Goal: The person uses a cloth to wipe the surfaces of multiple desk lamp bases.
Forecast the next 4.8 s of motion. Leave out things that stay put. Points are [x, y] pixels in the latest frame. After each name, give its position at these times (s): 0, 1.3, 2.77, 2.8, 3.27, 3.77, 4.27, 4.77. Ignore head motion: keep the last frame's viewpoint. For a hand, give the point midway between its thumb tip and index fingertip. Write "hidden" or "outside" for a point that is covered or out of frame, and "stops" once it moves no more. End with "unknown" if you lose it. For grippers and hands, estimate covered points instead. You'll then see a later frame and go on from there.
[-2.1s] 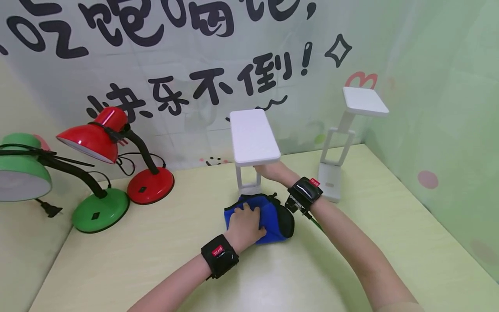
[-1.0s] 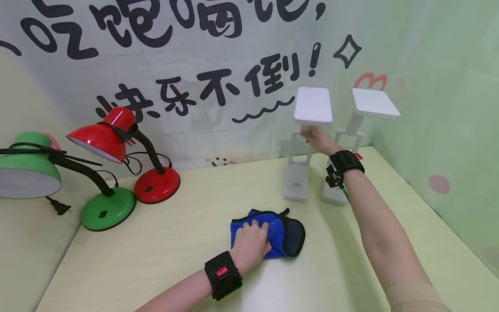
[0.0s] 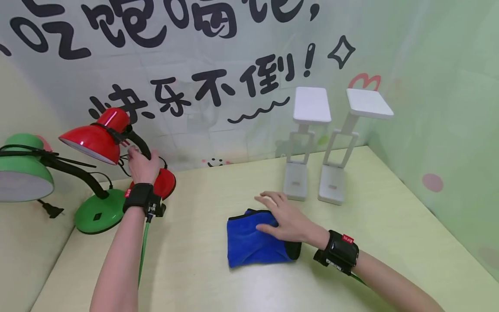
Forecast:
blue and black cloth: [262, 238] [261, 232] [252, 228] [252, 228] [252, 228] [257, 220] [239, 239] [235, 248]
red desk lamp: [107, 143] [116, 146] [221, 176] [223, 177] [229, 184] stops
right hand: [254, 208] [260, 229] [253, 225] [253, 226] [249, 225] [253, 216] [226, 228] [213, 220]

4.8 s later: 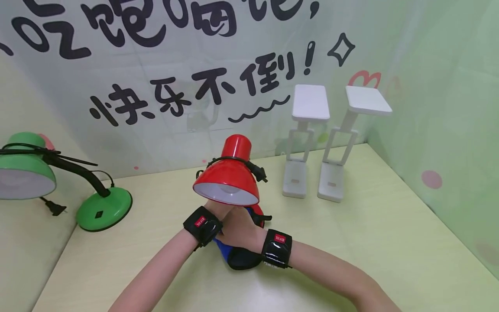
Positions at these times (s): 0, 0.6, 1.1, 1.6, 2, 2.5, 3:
blue and black cloth: [236, 247] [252, 225] [258, 226] [261, 213] [262, 220] [240, 246] [237, 240]
right hand: [214, 220] [245, 223] [247, 228] [255, 212] [249, 220] [217, 223] [246, 192]

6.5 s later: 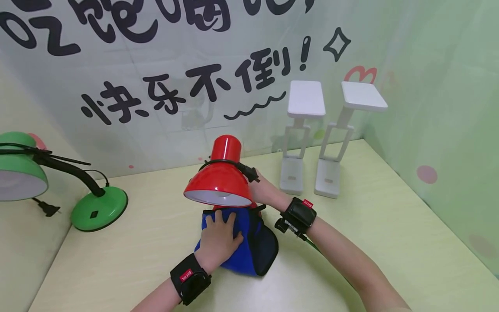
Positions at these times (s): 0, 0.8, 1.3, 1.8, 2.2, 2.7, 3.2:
left hand: [234, 221] [228, 218] [229, 223] [227, 221] [152, 185] [66, 171] [63, 161]

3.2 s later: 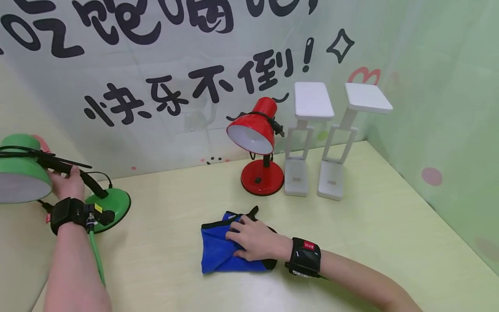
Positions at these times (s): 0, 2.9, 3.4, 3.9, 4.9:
blue and black cloth: [234, 244] [249, 230] [240, 238] [230, 245] [259, 220]
green desk lamp: [42, 175] hidden [218, 192] stops
right hand: [228, 243] [238, 227] unknown

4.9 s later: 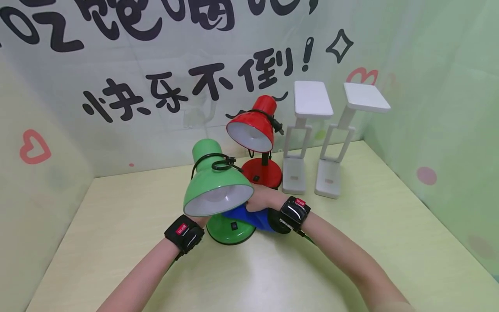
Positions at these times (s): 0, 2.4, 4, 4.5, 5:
blue and black cloth: [257, 218] [263, 233] [233, 238] [223, 238] [237, 238]
green desk lamp: [218, 189] [215, 189] hidden [215, 189] [228, 176]
left hand: [216, 196] [261, 218] [229, 227] [217, 216] [236, 229]
right hand: [239, 196] [226, 186] unknown

